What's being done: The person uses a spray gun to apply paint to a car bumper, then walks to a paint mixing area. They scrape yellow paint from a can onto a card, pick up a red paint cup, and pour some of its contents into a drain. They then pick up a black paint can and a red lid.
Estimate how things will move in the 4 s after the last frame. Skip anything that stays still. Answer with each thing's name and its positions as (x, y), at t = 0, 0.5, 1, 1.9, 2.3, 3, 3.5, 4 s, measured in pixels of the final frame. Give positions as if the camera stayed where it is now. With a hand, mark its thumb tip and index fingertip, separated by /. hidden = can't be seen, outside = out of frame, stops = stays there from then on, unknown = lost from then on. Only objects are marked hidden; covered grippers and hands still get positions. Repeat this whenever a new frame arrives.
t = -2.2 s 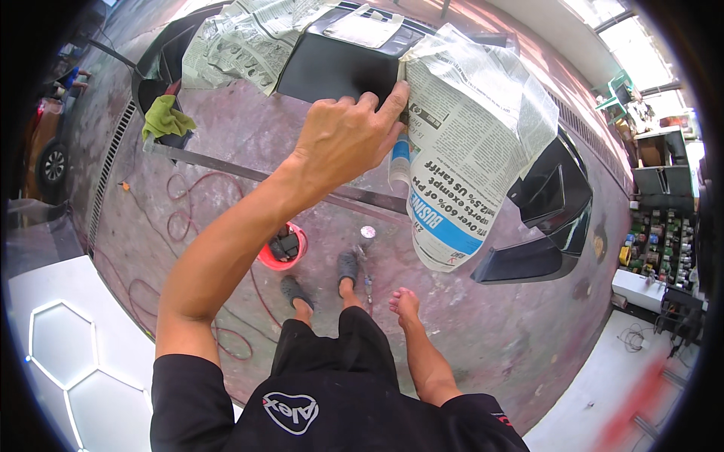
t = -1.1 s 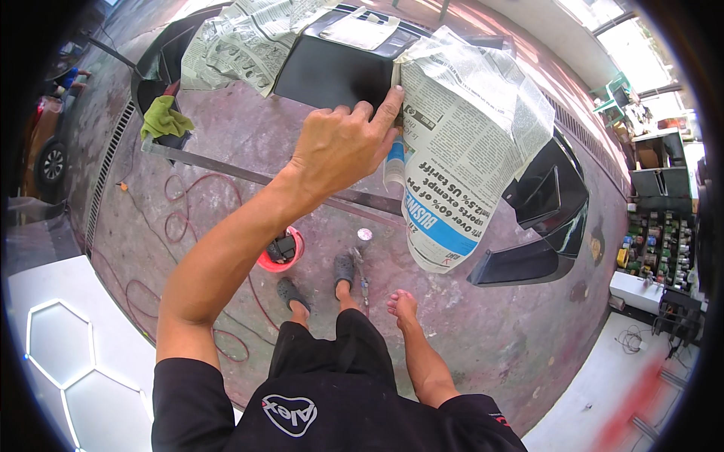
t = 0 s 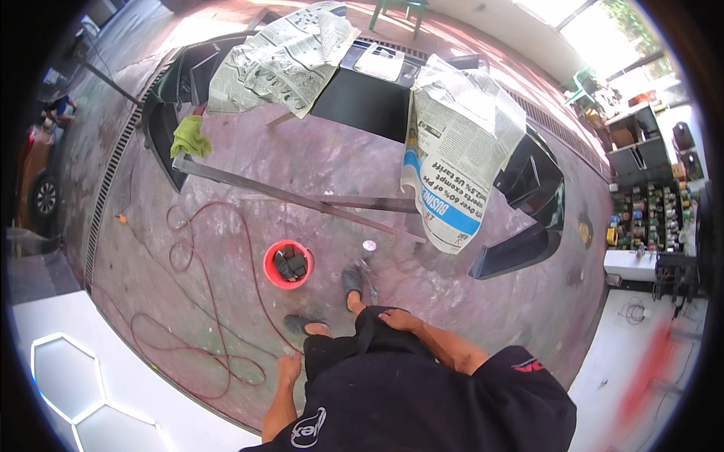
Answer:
left hand: (299, 355)/(298, 361) (279, 369)/(282, 373) (256, 367)/(258, 368) (249, 347)/(252, 351) (250, 273)/(248, 277) (298, 276)/(295, 275) (282, 300)/(283, 307) (265, 263)/(265, 259)
right hand: (378, 316)/(382, 316) (353, 330)/(348, 324) (318, 362)/(323, 354) (356, 398)/(324, 354) (369, 361)/(335, 309) (375, 336)/(343, 283) (354, 349)/(320, 296) (339, 359)/(309, 305)

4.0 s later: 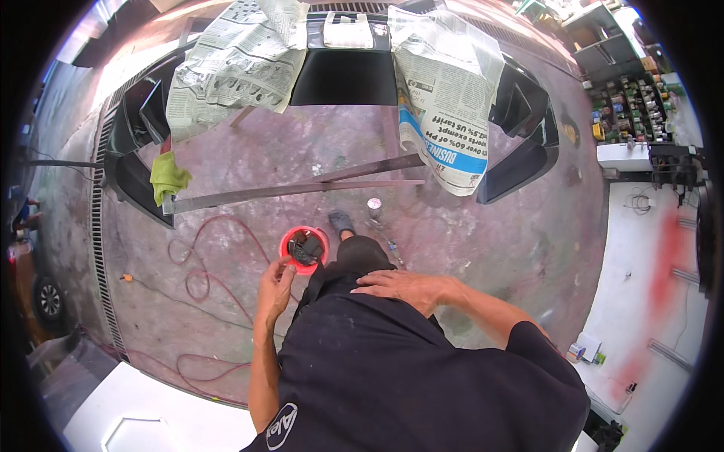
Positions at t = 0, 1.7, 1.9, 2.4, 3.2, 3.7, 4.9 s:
left hand: (291, 266)/(288, 260) (390, 235)/(362, 227) (412, 192)/(374, 182) (396, 94)/(337, 88) (427, 94)/(395, 82) (415, 226)/(412, 234) (394, 114)/(338, 109)
right hand: (400, 330)/(355, 291) (525, 270)/(487, 249) (535, 246)/(496, 228) (542, 220)/(505, 204) (549, 213)/(513, 195) (557, 207)/(521, 197) (560, 247)/(520, 223)

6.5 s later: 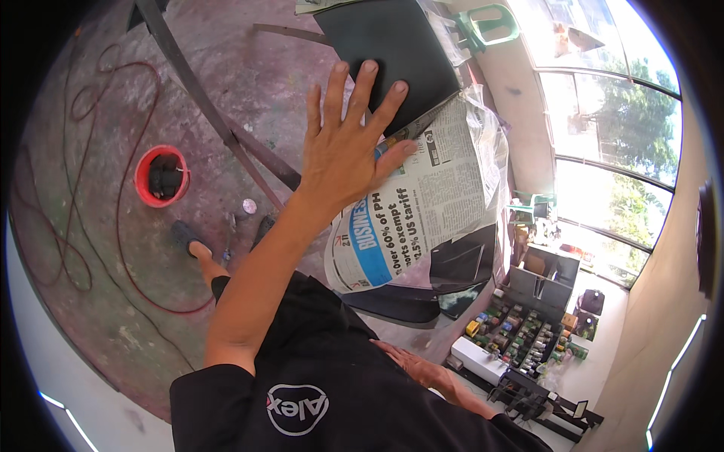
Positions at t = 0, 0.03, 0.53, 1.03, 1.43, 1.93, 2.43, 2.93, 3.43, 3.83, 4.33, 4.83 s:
left hand: (410, 147)/(402, 89) (398, 159)/(389, 102) (231, 289)/(208, 277) (208, 311)/(196, 303) (173, 351)/(177, 347) (215, 341)/(229, 333) (200, 342)/(207, 331) (233, 368)/(236, 357) (251, 442)/(246, 433) outside outside (235, 443)/(232, 442)
right hand: (390, 390)/(372, 345) (389, 391)/(371, 346) (395, 378)/(367, 333) (346, 368)/(305, 347) unknown

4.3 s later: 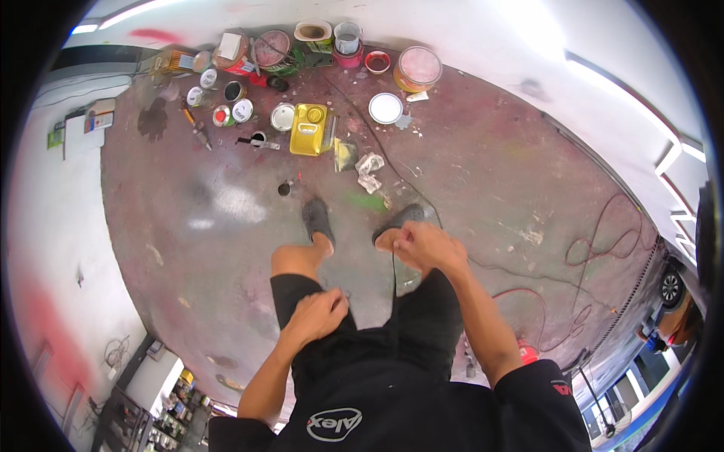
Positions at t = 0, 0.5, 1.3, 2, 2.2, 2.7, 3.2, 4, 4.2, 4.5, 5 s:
metal putty scraper with yellow smears: (345, 155) (343, 153) (371, 144) (355, 179) (347, 188) (377, 175) (379, 172) (380, 158) (365, 175) (359, 173) (355, 171)
metal putty scraper with yellow edge: hidden hidden hidden hidden hidden hidden hidden (415, 160) (424, 159) (400, 144) (387, 134)
round white can lid: (386, 108) (386, 108) (386, 108) (385, 115) (388, 122) (387, 125) (421, 120) (423, 146) stops
small orange can of yellow putty: (385, 112) (385, 112) (385, 112) (380, 119) (383, 124) stops
left hand: (341, 303)/(341, 303) (367, 196)/(368, 181) (367, 148)/(369, 150) (350, 181)/(355, 177) (358, 176)/(361, 172) (384, 152)/(371, 133) (382, 152)/(373, 157) (378, 153)/(374, 148) (361, 175)/(360, 163) (362, 168)/(364, 168) (357, 164)/(358, 161)
right hand: (402, 241)/(407, 240) (344, 154)/(351, 138) (387, 142)/(386, 141) (378, 134)/(398, 100) (379, 138)/(404, 109) (385, 145)/(395, 108) (419, 124)/(420, 114) (427, 167)/(422, 162) (429, 155)/(434, 153) (401, 141)/(410, 135) (387, 130)/(389, 123)

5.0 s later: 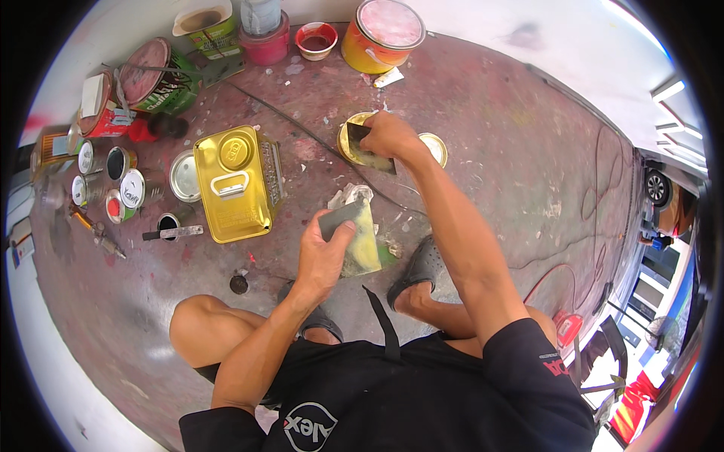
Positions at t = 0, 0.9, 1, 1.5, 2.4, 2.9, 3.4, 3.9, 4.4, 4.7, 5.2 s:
metal putty scraper with yellow smears: (354, 238) (374, 213) (383, 221) (403, 246) (297, 261) (345, 194) (340, 189) (371, 195) (376, 198) stops
metal putty scraper with yellow edge: (370, 150) (423, 205) (435, 213) (469, 169) (272, 176) (323, 121) (322, 120) (360, 123) (363, 126) stops
small white hardener tube: (388, 78) (388, 78) (388, 78) (388, 78) (386, 86) (454, 111) (435, 195) (432, 204) (425, 212) (422, 215) (421, 220)
left hand: (351, 223)/(349, 215) (360, 192)/(365, 179) (372, 198)/(376, 182) (396, 226)/(407, 211) (273, 260)/(277, 230) (325, 172)/(346, 159) (323, 165)/(338, 153) (358, 166)/(375, 158) (365, 169)/(379, 160) (365, 173)/(380, 162) (368, 174)/(381, 163)
right hand: (369, 144)/(366, 132) (446, 232)/(415, 213) (445, 246)/(422, 232) (480, 172)/(470, 158) (389, 94)/(380, 80) (454, 115)/(446, 109) (437, 203)/(426, 164) (441, 210)/(423, 177) (442, 220)/(420, 187) (443, 221)/(419, 190) (444, 222)/(421, 194)

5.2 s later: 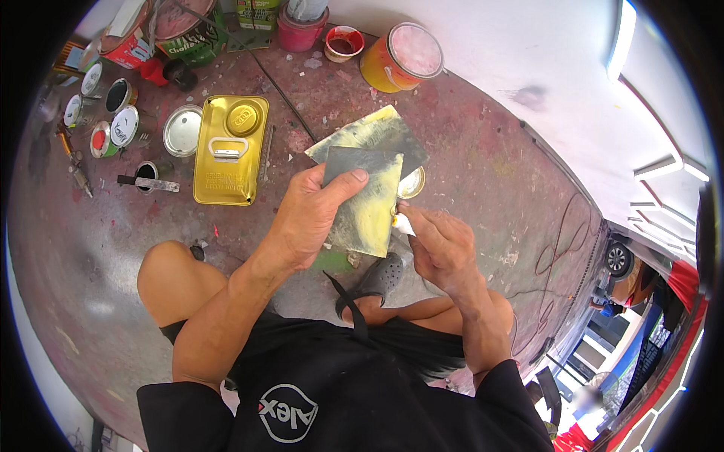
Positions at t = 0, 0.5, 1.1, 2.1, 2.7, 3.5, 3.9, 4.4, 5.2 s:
metal putty scraper with yellow smears: (364, 201) (362, 200) (363, 197) (288, 162) (264, 183) (265, 189) (240, 215) (251, 221) (226, 316)
metal putty scraper with yellow edge: (371, 133) (368, 132) (368, 130) (314, 85) (287, 101) (288, 106) (258, 127) (269, 132) (190, 248)
round white can lid: (412, 182) (412, 182) (412, 182) (412, 182) (405, 177) (383, 138) (362, 144) (358, 145) (360, 150)
small white hardener tube: (403, 224) (400, 223) (398, 221) hidden (405, 112) stops
left hand: (364, 174)/(376, 168) (362, 175)/(375, 170) (362, 172)/(374, 167) (273, 127)/(291, 114) (239, 156)/(252, 140) (235, 164)/(254, 144) (210, 196)/(229, 170) (223, 201)/(239, 176) (197, 321)/(198, 297)
right hand: (414, 236)/(403, 204) (413, 236)/(401, 207) (410, 233)/(399, 205) (405, 178)/(410, 172) (422, 180)/(424, 179) (365, 163)/(365, 152) (347, 173)/(343, 163) (338, 166)/(345, 154) (339, 56)/(344, 52)

